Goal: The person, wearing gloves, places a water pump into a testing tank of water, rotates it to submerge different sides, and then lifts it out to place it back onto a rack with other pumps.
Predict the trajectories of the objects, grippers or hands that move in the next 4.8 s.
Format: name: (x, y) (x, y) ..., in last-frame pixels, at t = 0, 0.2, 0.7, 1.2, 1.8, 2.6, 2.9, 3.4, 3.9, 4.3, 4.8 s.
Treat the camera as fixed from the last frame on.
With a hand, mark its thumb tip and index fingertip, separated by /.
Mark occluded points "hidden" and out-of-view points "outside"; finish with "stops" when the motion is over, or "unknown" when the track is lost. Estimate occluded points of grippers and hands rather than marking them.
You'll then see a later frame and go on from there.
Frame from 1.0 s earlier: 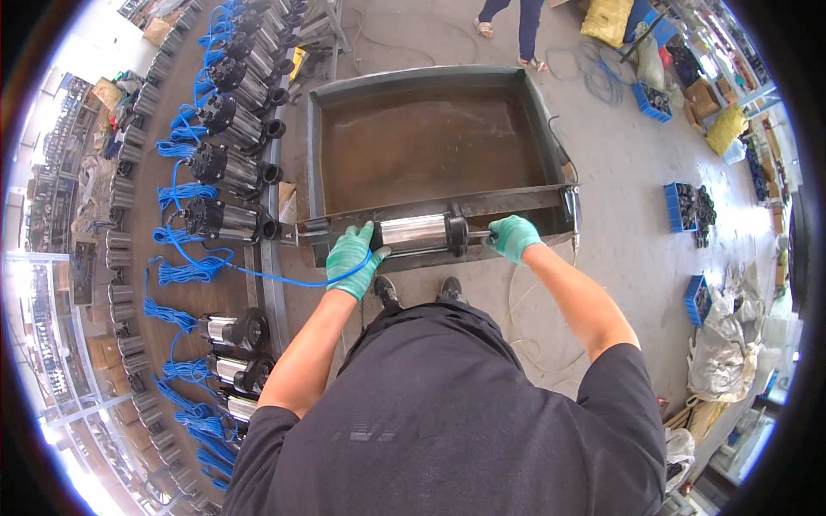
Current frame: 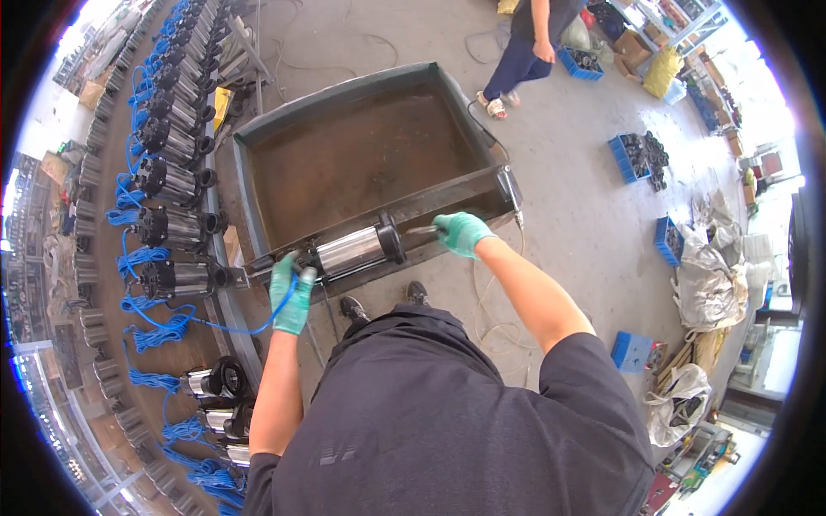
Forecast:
steel and black water pump with blue cable: (351, 250) (353, 251) (366, 249) (431, 218) (434, 215) (359, 248) (418, 221) (411, 218) (366, 247) (316, 278) (215, 329)
short metal rod tool: (425, 230) (493, 194) hidden hidden hidden hidden hidden hidden hidden hidden hidden
left hand: (315, 270)/(298, 254) (246, 287)/(257, 281) (218, 282)/(247, 295) (290, 229)/(328, 220) (299, 230)/(336, 223) (191, 296)/(218, 296) (257, 236)/(285, 244) (249, 254)/(273, 261) (188, 317)/(197, 316) (193, 309)/(196, 304) (129, 348)/(135, 340)
right hand: (441, 233)/(439, 227) (492, 210)/(496, 207) (492, 196)/(502, 193) (462, 213)/(459, 204) (466, 215)/(462, 208) (427, 221)/(430, 205) (453, 221)/(444, 207) (441, 200)/(436, 192) (404, 234)/(388, 207) (338, 264)/(328, 239) (224, 316)/(224, 299)

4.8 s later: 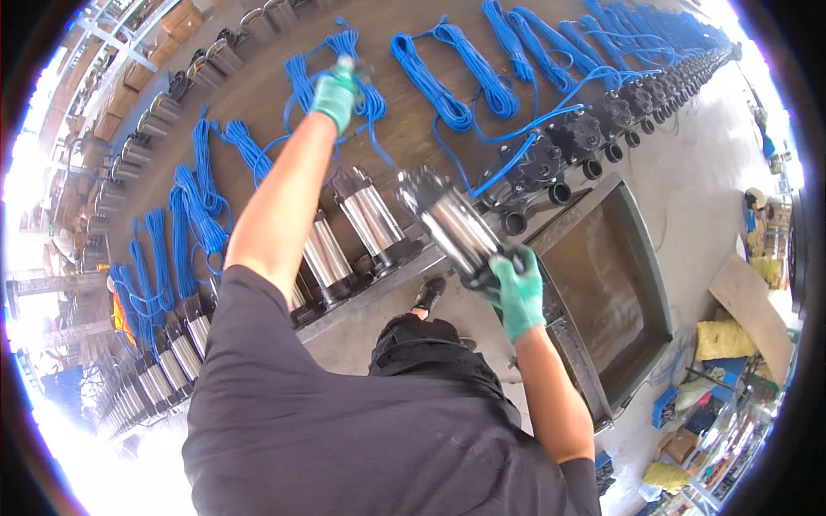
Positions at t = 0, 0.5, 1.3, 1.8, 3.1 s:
steel and black water pump with blue cable: (456, 228) (416, 191) (412, 184) stops
steel and black water pump with blue cable: (519, 174) (519, 174) (523, 164) (582, 327) (539, 329)
left hand: (347, 61)/(357, 66) (361, 126)/(365, 140) (534, 116)/(535, 123) (626, 300)/(604, 315) (528, 324)/(523, 297)
right hand: (495, 258)/(505, 245) (454, 216)/(465, 214) (547, 368)/(536, 362) (554, 353)/(552, 338) (580, 411)/(586, 414)

